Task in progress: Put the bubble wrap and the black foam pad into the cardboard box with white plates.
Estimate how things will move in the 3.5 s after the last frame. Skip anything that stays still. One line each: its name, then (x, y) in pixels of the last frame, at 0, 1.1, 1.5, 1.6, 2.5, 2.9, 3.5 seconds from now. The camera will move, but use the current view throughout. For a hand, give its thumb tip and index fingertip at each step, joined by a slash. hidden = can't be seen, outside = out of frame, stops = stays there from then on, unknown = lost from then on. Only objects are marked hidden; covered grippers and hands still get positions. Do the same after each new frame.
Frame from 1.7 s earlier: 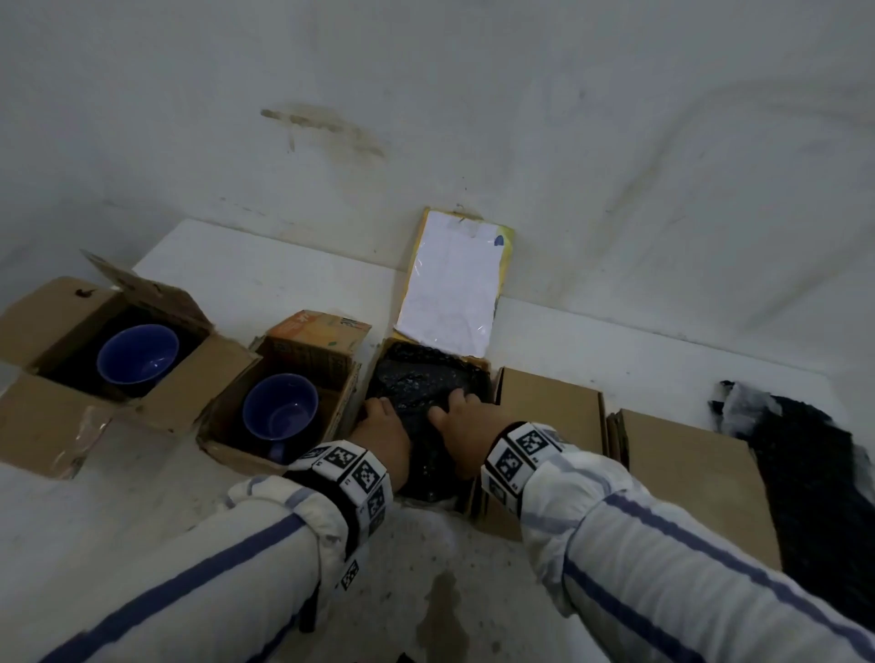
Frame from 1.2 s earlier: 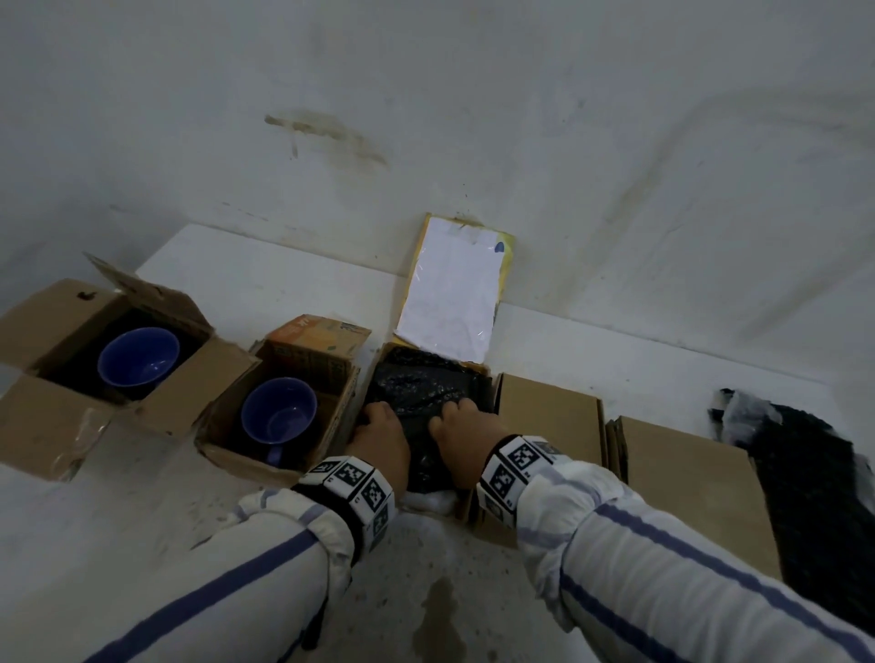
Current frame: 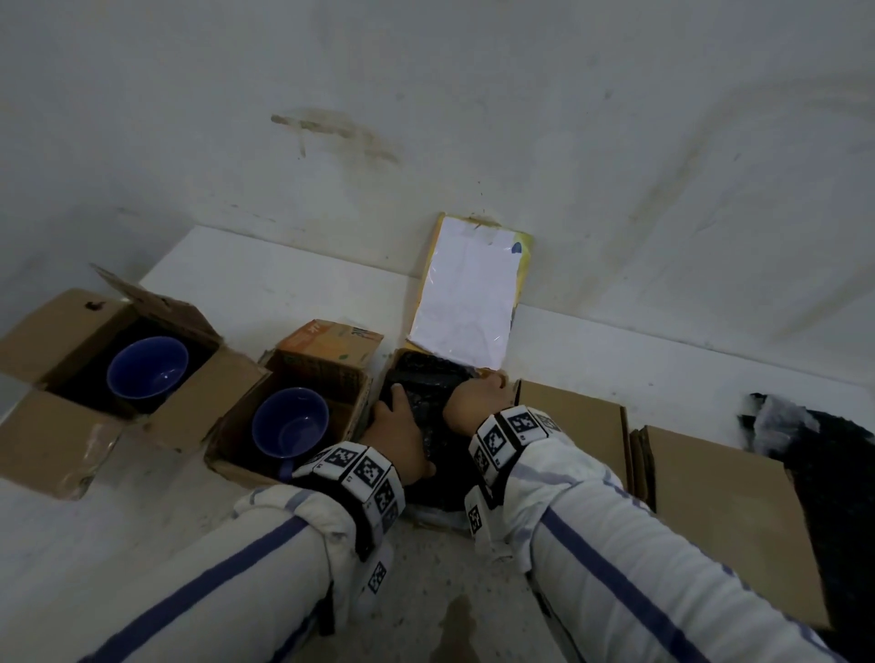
left hand: (434, 462)/(390, 386) (427, 456)/(397, 379) (429, 466)/(401, 386) (439, 481)/(402, 389) (435, 496)/(403, 389) stops
right hand: (460, 404)/(478, 389) (463, 441)/(464, 428) (454, 475)/(444, 454) (455, 480)/(449, 455) (473, 404)/(479, 408) (474, 406)/(489, 415) (495, 418)/(509, 416)

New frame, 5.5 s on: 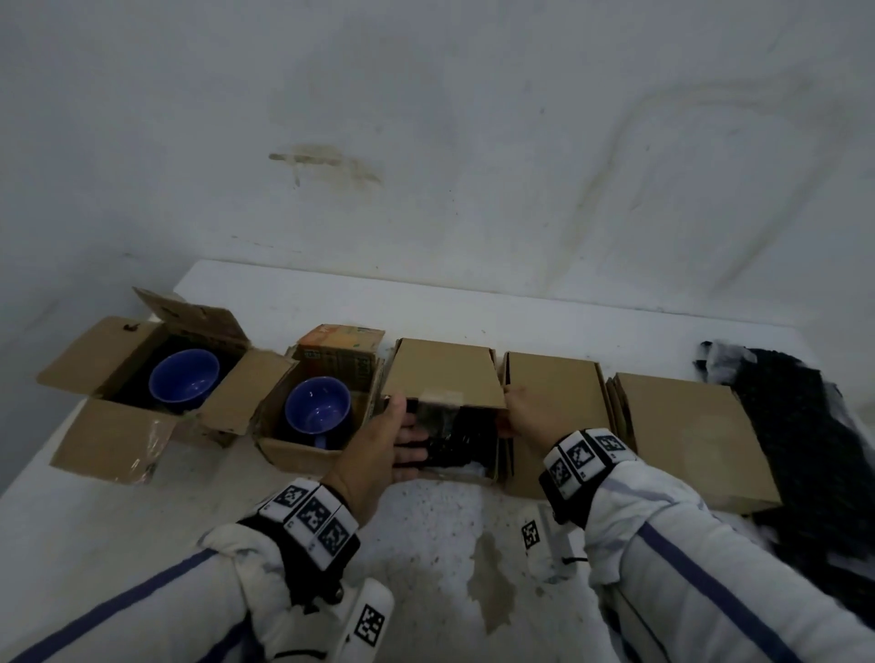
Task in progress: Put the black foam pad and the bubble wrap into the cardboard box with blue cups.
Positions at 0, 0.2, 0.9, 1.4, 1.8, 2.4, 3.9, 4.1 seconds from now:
flat cardboard box with white-lined lid: (440, 399) (439, 398) (439, 408) (440, 416) (439, 413) (441, 410) (434, 377) (431, 359)
left hand: (397, 391)/(425, 419) (433, 416)/(437, 422) (429, 480)/(432, 487) (434, 500)/(427, 505) (433, 504)/(426, 501) (429, 499)/(431, 492) (442, 406)/(449, 408) (445, 387)/(452, 390)
right hand: (500, 401)/(488, 404) (496, 383)/(490, 398) (484, 414)/(491, 426) (493, 427)/(488, 420) (487, 481)/(446, 435) (474, 483)/(452, 460) (458, 394)/(470, 387) (466, 386)/(464, 392)

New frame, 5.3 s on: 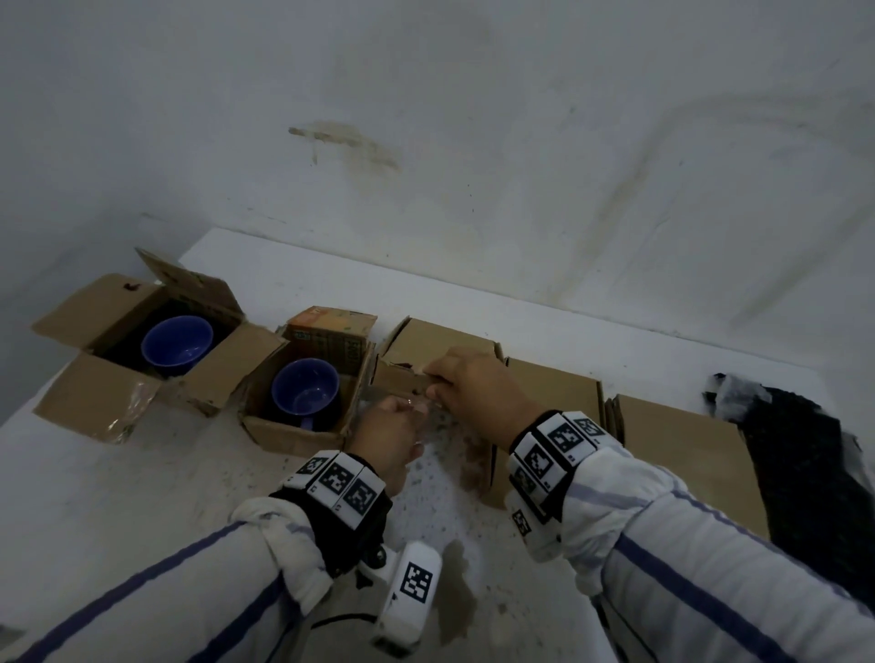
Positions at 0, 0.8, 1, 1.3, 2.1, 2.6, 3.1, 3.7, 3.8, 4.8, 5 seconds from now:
flat cardboard box with white-lined lid: (427, 360) (435, 356) (435, 358) (437, 363) (432, 379) stops
black foam piece: hidden hidden hidden hidden (826, 501) (860, 471) (863, 466) (817, 371) (738, 367) (277, 419) (278, 425)
small cardboard box with orange flap holding a blue cup: (305, 391) (305, 391) (305, 391) (305, 391) (305, 391) (305, 391) (305, 391) (305, 391) (305, 391) (325, 384) (327, 382)
left hand: (423, 407)/(426, 407) (408, 406)/(421, 402) (411, 411)/(426, 404) (411, 415)/(419, 415) (470, 406)/(484, 411) (722, 415)/(729, 419) (739, 426)/(748, 425) (665, 334)/(664, 336) (608, 331)/(599, 316) (293, 426)/(304, 425) (292, 425)/(309, 413)
right hand: (433, 382)/(424, 373) (426, 399)/(420, 376) (429, 399)/(426, 389) (425, 403)/(422, 398) (486, 417)/(479, 415) (806, 465)/(789, 445) (792, 461)/(784, 465) (696, 347)/(687, 334) (638, 349)/(608, 341) (311, 411)/(308, 415) (333, 432)/(342, 441)

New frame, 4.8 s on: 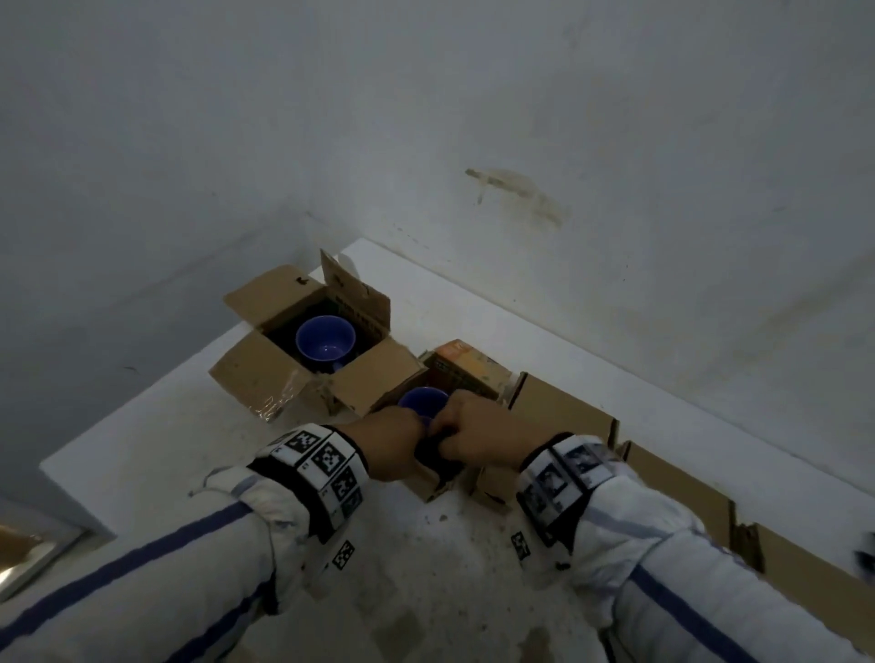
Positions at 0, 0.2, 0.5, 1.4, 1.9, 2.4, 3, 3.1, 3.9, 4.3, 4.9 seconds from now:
black foam piece: hidden hidden hidden outside outside outside (517, 392) (490, 390) (464, 407) (459, 401) (486, 410)
left hand: (413, 452)/(419, 452) (412, 450)/(425, 441) (427, 451)/(431, 444) outside outside outside (519, 406)/(521, 388) (473, 407)/(483, 391) (451, 417)/(450, 405) (448, 423)/(451, 409) (471, 424)/(469, 387)
right hand: (441, 445)/(432, 446) (457, 473)/(463, 485) (463, 472)/(468, 471) outside outside (869, 532)/outside (521, 382)/(513, 379) (505, 375)/(497, 369) (468, 404)/(463, 393) (467, 409)/(472, 394) (513, 387)/(500, 381)

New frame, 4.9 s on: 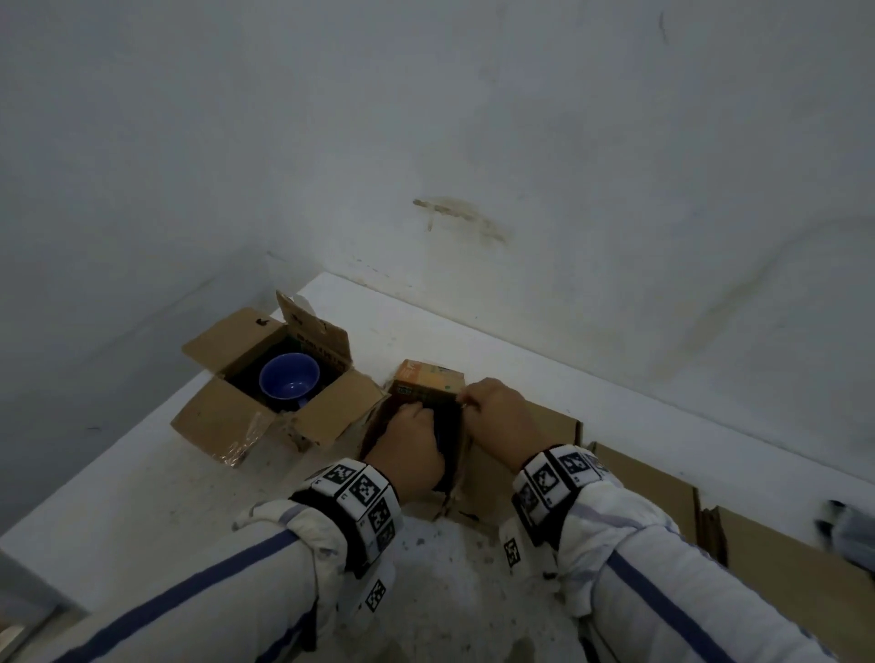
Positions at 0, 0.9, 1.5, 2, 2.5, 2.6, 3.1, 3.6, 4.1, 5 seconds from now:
black foam piece: hidden outside outside outside (598, 462) (537, 438) (378, 399) (380, 408) (383, 417) (487, 442)
small cardboard box with orange flap holding a blue cup: (414, 435) (390, 432) (390, 432) (390, 432) (390, 432) (390, 432) (417, 450) (418, 445) (415, 449) (417, 452)
left hand: (434, 444)/(431, 408) (873, 636)/(858, 584) outside (870, 536)/(869, 509) (532, 430)/(555, 422) (494, 420)/(514, 406) (393, 443)/(399, 448) (392, 455)/(386, 486) (395, 492)/(374, 524) (711, 521)/(714, 521)
right hand: (470, 403)/(459, 399) outside outside outside (565, 431)/(559, 421) (523, 410)/(517, 409) (393, 402)/(388, 400) (419, 392)/(399, 397) (411, 412)/(411, 410) (761, 511)/(731, 494)

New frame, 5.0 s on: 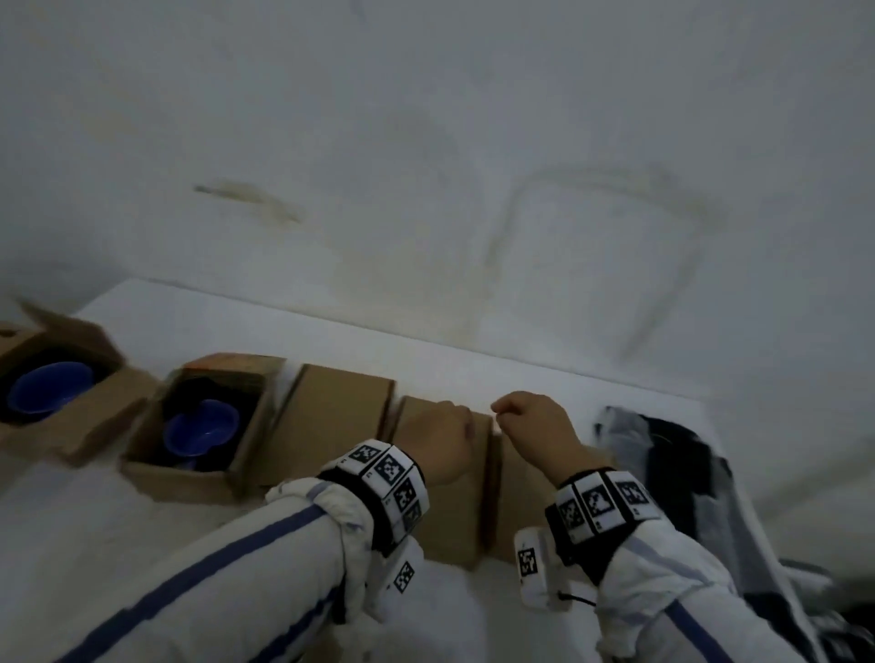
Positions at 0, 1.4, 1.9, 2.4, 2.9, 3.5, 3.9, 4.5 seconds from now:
black foam piece: hidden (471, 417) (196, 411) (143, 441) (137, 454) hidden hidden hidden
left hand: (459, 433)/(469, 434) (454, 394)/(452, 380) (193, 389)/(194, 383) (114, 438)/(144, 410) (110, 439)/(137, 412) (314, 405)/(331, 392) (563, 475)/(573, 460) (593, 496)/(598, 479)
right hand: (501, 416)/(486, 409) (481, 401)/(497, 404) (198, 413)/(178, 377) (144, 448)/(142, 445) (138, 463)/(137, 474) (352, 399)/(334, 403) (601, 457)/(587, 457) (636, 500)/(631, 508)

